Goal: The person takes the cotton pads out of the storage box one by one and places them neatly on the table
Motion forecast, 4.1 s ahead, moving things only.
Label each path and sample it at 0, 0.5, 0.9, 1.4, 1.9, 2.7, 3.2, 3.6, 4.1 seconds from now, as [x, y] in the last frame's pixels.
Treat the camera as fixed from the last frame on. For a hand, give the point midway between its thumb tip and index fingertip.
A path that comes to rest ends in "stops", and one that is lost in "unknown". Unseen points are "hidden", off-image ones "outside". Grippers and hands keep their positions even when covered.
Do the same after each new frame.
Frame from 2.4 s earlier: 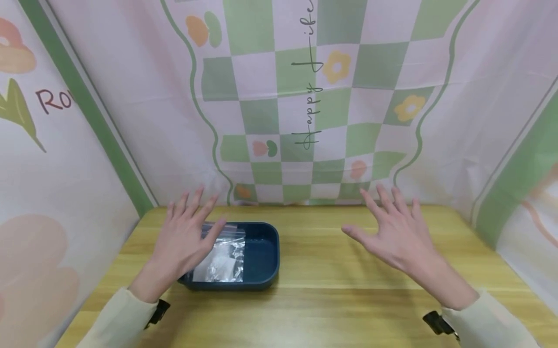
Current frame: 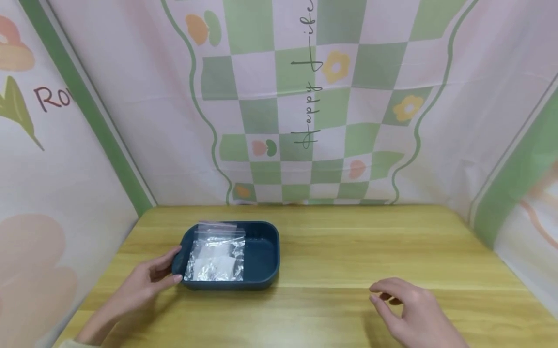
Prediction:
dark blue storage box: [228, 256] [241, 257] [255, 257] [260, 256] stops
clear zip bag with cotton pad: [219, 254] [219, 254] [219, 254] [219, 254] [219, 254] [219, 254] [247, 251] [246, 251] [251, 249]
left hand: [194, 261] [206, 262] [219, 262] [224, 255] stops
right hand: [380, 297] [377, 290] [369, 284] [333, 254] [279, 242] [276, 257] [276, 257] [275, 256] [276, 241]

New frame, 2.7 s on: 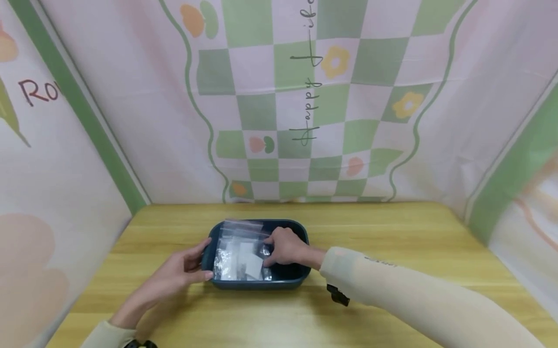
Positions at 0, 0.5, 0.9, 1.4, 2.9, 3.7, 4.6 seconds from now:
clear zip bag with cotton pad: [247, 252] [247, 252] [247, 252] [252, 250] [257, 242] [312, 211] [335, 238]
right hand: [274, 255] [274, 255] [273, 254] [274, 239] [268, 233] [329, 202] [350, 230]

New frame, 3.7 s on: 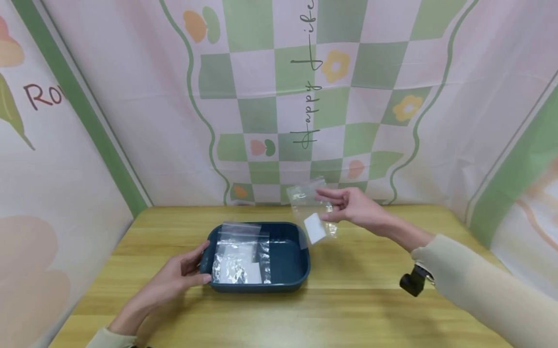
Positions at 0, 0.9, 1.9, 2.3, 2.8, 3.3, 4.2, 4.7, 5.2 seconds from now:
clear zip bag with cotton pad: [312, 214] [336, 240] [333, 242] stops
right hand: [329, 204] [351, 232] [351, 238] [354, 239] [343, 236] [305, 230] [275, 255] stops

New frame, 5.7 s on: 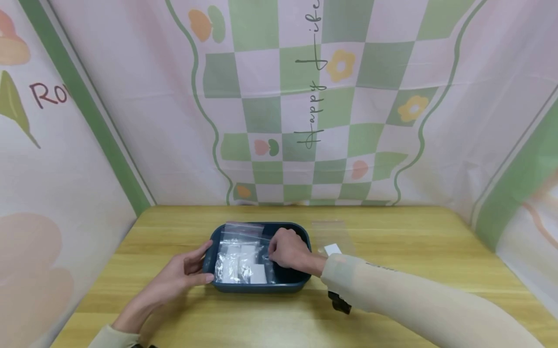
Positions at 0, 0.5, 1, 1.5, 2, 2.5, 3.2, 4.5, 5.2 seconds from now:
clear zip bag with cotton pad: [252, 256] [254, 256] [247, 255] [246, 254] [248, 253] [270, 237] [344, 220] [378, 244] [377, 244]
right hand: [281, 257] [280, 248] [268, 254] [265, 256] [266, 244] [284, 222] [357, 204] [389, 234] [389, 235]

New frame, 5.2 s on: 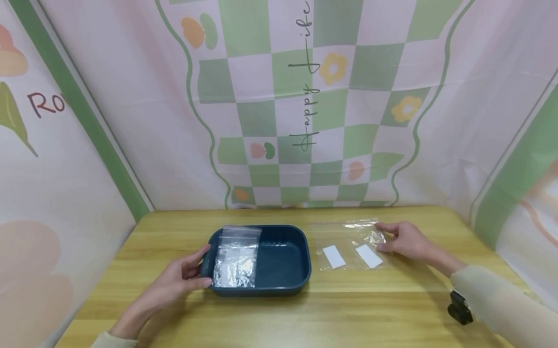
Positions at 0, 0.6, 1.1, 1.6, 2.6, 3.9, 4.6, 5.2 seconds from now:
right hand: [387, 236] [390, 238] [364, 237] [328, 234] [276, 247] [259, 253] [248, 251] [253, 250]

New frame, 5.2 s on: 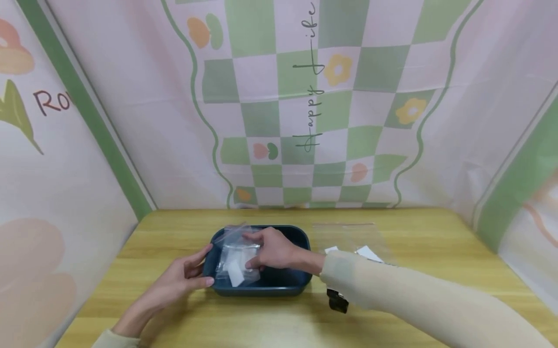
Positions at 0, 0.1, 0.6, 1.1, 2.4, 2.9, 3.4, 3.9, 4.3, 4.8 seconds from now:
clear zip bag with cotton pad: [239, 255] [240, 254] [247, 242] [274, 219] [386, 234] [397, 241] [404, 245] stops
right hand: [255, 250] [255, 249] [263, 232] [292, 210] [408, 222] [419, 232] [422, 239] stops

